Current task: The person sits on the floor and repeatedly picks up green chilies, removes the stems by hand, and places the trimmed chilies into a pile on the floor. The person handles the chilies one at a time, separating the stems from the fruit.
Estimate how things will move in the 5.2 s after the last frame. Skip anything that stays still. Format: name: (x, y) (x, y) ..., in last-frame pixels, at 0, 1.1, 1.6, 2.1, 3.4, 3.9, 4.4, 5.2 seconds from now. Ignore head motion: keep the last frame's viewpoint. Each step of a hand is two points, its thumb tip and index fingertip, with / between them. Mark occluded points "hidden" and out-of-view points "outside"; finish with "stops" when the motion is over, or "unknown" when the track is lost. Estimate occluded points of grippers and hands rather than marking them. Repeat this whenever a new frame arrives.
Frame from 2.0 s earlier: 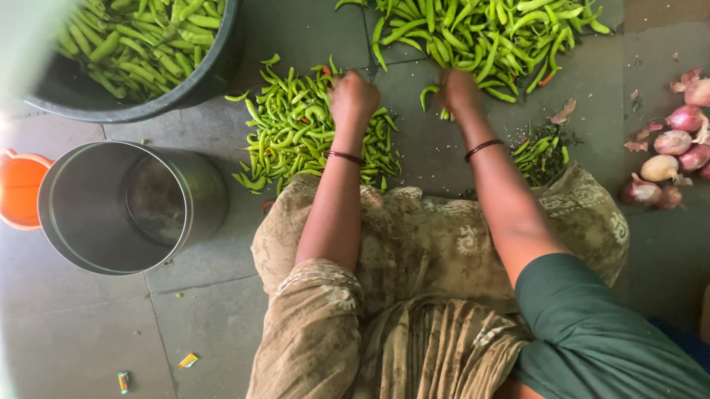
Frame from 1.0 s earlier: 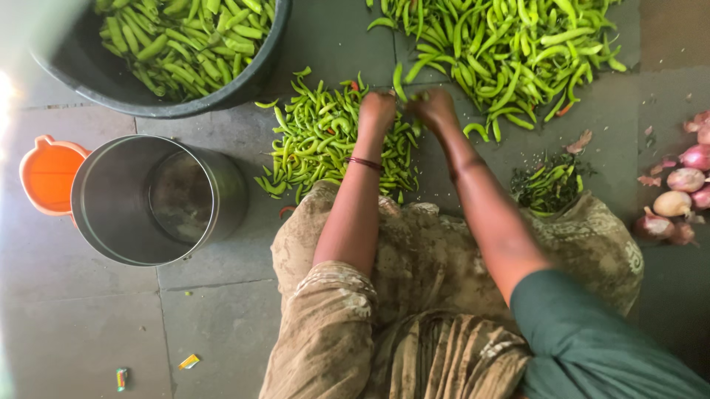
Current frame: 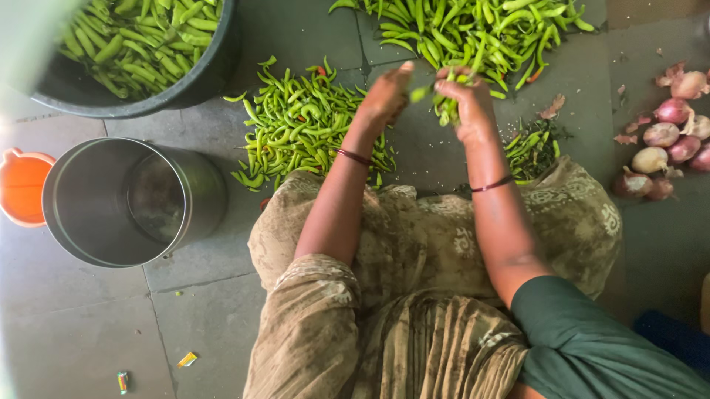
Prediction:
bunch of green chilies: (446, 104) (459, 108) (435, 79) (172, 22) hidden hidden hidden hidden
bunch of green chilies: hidden hidden hidden hidden (445, 91) (458, 95) (471, 94) (407, 121)
left hand: (405, 69)/(410, 90) (429, 93)/(425, 116) (404, 62)/(406, 89) (253, 45)/(243, 40) (428, 89)/(424, 87) (428, 102)/(419, 105) (375, 95)/(366, 89) (371, 93)/(365, 93)
right hand: (438, 85)/(440, 78) (467, 84)/(458, 75) (420, 80)/(425, 67) outside (442, 91)/(447, 85) (437, 87)/(451, 94) (472, 92)/(467, 83) (405, 112)/(409, 113)

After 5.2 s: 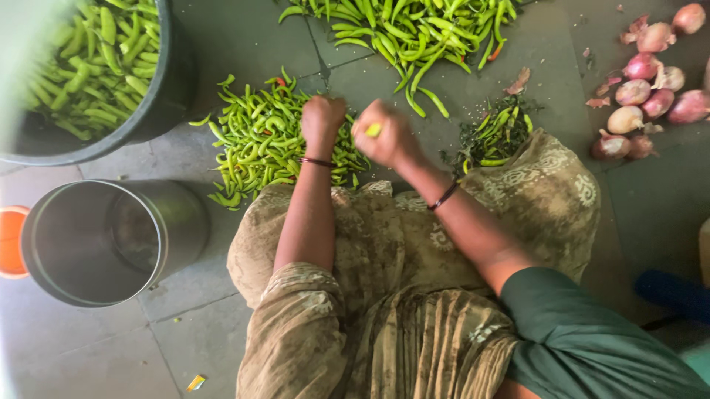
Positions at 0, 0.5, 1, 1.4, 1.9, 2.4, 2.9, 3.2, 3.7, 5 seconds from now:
bunch of green chilies: (372, 130) (422, 97) (400, 110) (419, 93) (395, 117) (441, 104) (407, 113) (410, 118) (410, 91) (435, 91)
left hand: (339, 103)/(334, 104) (382, 95)/(386, 98) (373, 106)/(372, 111) (350, 98)/(350, 94) (383, 110)/(379, 115) (382, 90)/(366, 89) (385, 115)/(384, 112) (382, 119)/(380, 118) (385, 106)/(388, 108) (351, 110)/(347, 108)
right hand: (367, 122)/(372, 121) (423, 97)/(422, 87) (384, 111)/(389, 107) (413, 95)/(413, 87) (389, 114)/(392, 106) (427, 93)/(428, 92) (401, 108)/(406, 102) (392, 109)/(396, 108) (390, 90)/(396, 87) (427, 70)/(437, 65)

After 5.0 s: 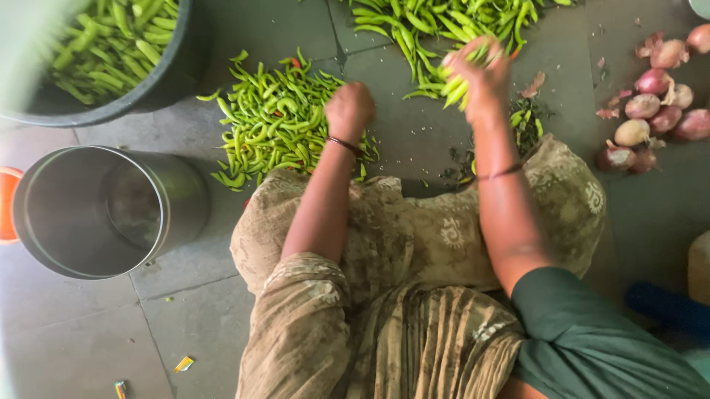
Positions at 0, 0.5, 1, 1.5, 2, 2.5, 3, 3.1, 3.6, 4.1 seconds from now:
bunch of green chilies: (457, 86) (442, 101) (435, 101) (437, 100) (438, 91) (381, 63) (355, 63) (368, 67) (376, 67) hidden
left hand: (368, 100)/(363, 97) (410, 85)/(409, 83) (408, 108)/(399, 105) (370, 88)/(361, 83) (407, 99)/(408, 105) (323, 75)/(321, 76) (321, 78)/(329, 57) (344, 83)/(348, 73) (312, 83)/(299, 79) (296, 60)/(292, 67)
right hand: (451, 64)/(462, 60) (433, 90)/(430, 82) (420, 94)/(425, 88) (438, 103)/(439, 89) (430, 91)/(437, 74) (364, 58)/(369, 54) (361, 78)/(353, 60) (380, 77)/(367, 61) (350, 61)/(340, 37) outside

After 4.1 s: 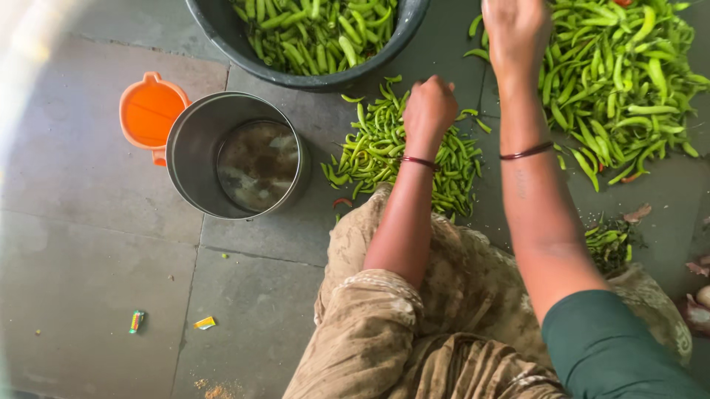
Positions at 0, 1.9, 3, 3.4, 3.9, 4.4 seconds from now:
left hand: (451, 87)/(441, 91) (521, 388)/(498, 367) (500, 241)/(493, 237) (476, 277)/(470, 275) (507, 148)/(502, 148) (528, 161)/(523, 166)

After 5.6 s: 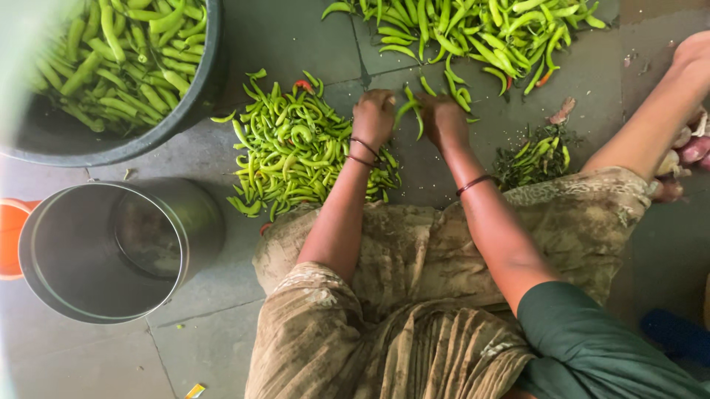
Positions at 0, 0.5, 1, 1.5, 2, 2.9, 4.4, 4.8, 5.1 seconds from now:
bunch of green chilies: (428, 113) (438, 109) (424, 109) (433, 99) (421, 127) (427, 108) (455, 117) (454, 136) (504, 153)
left hand: (392, 100)/(393, 92) (416, 115)/(416, 122) (399, 92)/(400, 96) (415, 112)/(413, 116) (402, 94)/(401, 106) (396, 102)/(395, 98) (435, 143)/(433, 140) (428, 132)/(426, 135) (404, 113)/(397, 110)
right hand: (425, 107)/(421, 94) (433, 94)/(434, 87) (419, 98)/(423, 97) (416, 93)/(424, 86) (411, 115)/(416, 109) (413, 113)/(426, 99) (451, 118)/(461, 113) (441, 136)/(444, 132) (482, 136)/(487, 127)

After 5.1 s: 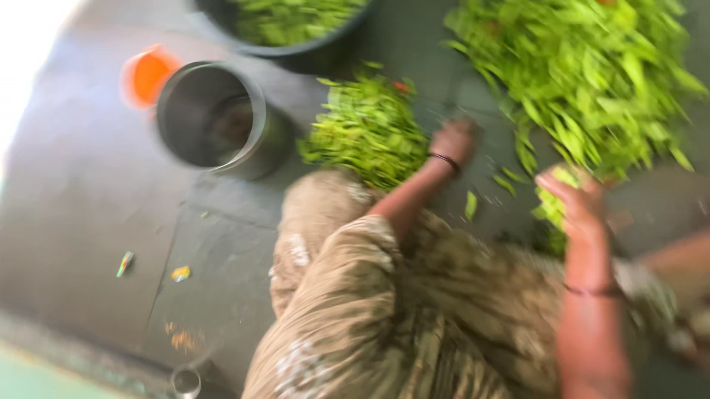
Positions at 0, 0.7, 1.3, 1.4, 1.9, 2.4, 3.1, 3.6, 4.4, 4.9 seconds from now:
bunch of green chilies: (557, 199) (572, 181) (541, 163) (547, 163) (571, 160) (561, 166) (535, 139) hidden hidden hidden
single green chili: hidden (475, 194) (475, 194) (475, 194) (475, 194) (475, 194) (475, 194) (475, 194) (483, 180) (493, 140)
left hand: (474, 135)/(468, 130) (507, 161)/(523, 153) (521, 166)/(528, 143) (518, 161)/(525, 150) (502, 121)/(520, 103) (533, 149)/(537, 141) (451, 158)/(445, 127) (458, 127)/(457, 123) (478, 144)/(482, 140) (458, 128)/(455, 134)
right hand: (543, 175)/(551, 170) (565, 163)/(569, 161) (534, 145)/(534, 143) (555, 145)/(554, 145) (565, 144)/(577, 143) (564, 143)/(561, 141) (548, 120)/(543, 110) outside (491, 167)/(494, 166) (506, 142)/(513, 140)

